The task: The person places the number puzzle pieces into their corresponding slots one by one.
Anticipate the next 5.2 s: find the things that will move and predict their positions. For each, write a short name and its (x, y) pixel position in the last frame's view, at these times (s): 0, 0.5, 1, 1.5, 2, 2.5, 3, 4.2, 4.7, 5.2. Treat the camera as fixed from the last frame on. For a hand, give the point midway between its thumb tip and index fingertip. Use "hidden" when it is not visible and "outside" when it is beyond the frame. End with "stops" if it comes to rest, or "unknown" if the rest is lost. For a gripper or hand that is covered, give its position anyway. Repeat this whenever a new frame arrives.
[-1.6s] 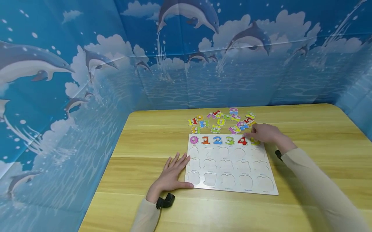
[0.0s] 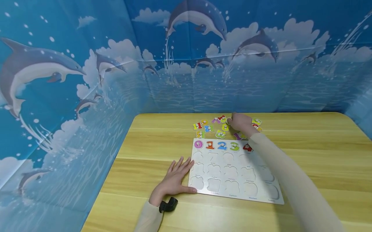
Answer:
green number 6 piece: (229, 122) (209, 143) (199, 155) stops
pink number 7 piece: (216, 121) (216, 121) (216, 121) (216, 121) (216, 121) (216, 121) (215, 121) (212, 142) (214, 156) (212, 156)
right hand: (236, 121) (217, 139) (206, 154) (203, 156) (204, 156) (216, 124) (221, 120) (220, 141) (221, 155) (219, 155)

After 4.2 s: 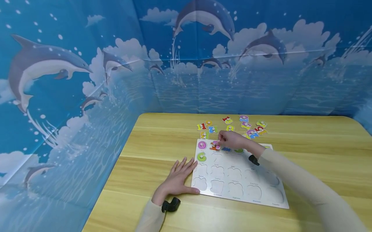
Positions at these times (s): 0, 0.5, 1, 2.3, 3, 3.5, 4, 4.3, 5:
pink number 7 piece: (217, 144) (218, 158) stops
yellow number 8 piece: (230, 128) (230, 128) (230, 128) (230, 128) (230, 128) (231, 129) (231, 129) (232, 136) (233, 159)
right hand: (224, 142) (225, 157) (224, 157) (223, 150) (237, 127) (236, 129) (237, 128) (238, 135) (239, 158)

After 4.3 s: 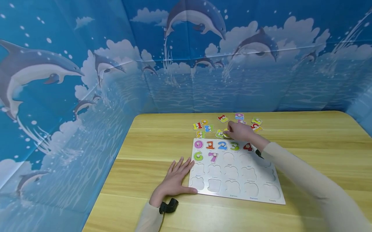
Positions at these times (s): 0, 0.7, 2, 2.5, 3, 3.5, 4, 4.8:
yellow number 8 piece: (227, 134) (229, 157) stops
right hand: (233, 134) (235, 156) (233, 158) (233, 159) (234, 159) (219, 130) (211, 124) (209, 124)

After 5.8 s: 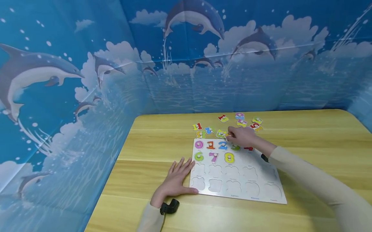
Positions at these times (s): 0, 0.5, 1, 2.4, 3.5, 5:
orange number 9 piece: (228, 136) (244, 153) (245, 157) stops
blue and pink number 10 piece: (239, 116) (239, 116) (239, 116) (239, 116) (238, 116) (262, 150)
right hand: (236, 138) (252, 156) (252, 160) (251, 149) (244, 117) (269, 150)

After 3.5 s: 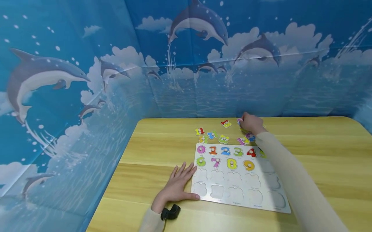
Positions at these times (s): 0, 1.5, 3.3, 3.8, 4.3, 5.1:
blue and pink number 10 piece: (241, 121) (265, 156) (266, 165) stops
right hand: (247, 122) (273, 156) (273, 167) (251, 145) (207, 128) (203, 131)

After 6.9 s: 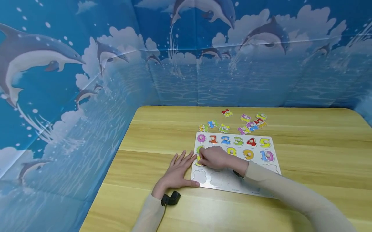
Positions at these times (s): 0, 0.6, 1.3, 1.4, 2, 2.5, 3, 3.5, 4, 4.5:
yellow and blue number 12 piece: (211, 124) (211, 124) (211, 124) (211, 124) (211, 124) (211, 124) (211, 124) (215, 120) (216, 145) (217, 164)
right hand: (206, 161) (206, 161) (205, 163) (205, 163) (205, 163) (215, 127) (218, 124) (223, 122) (224, 144) (226, 164)

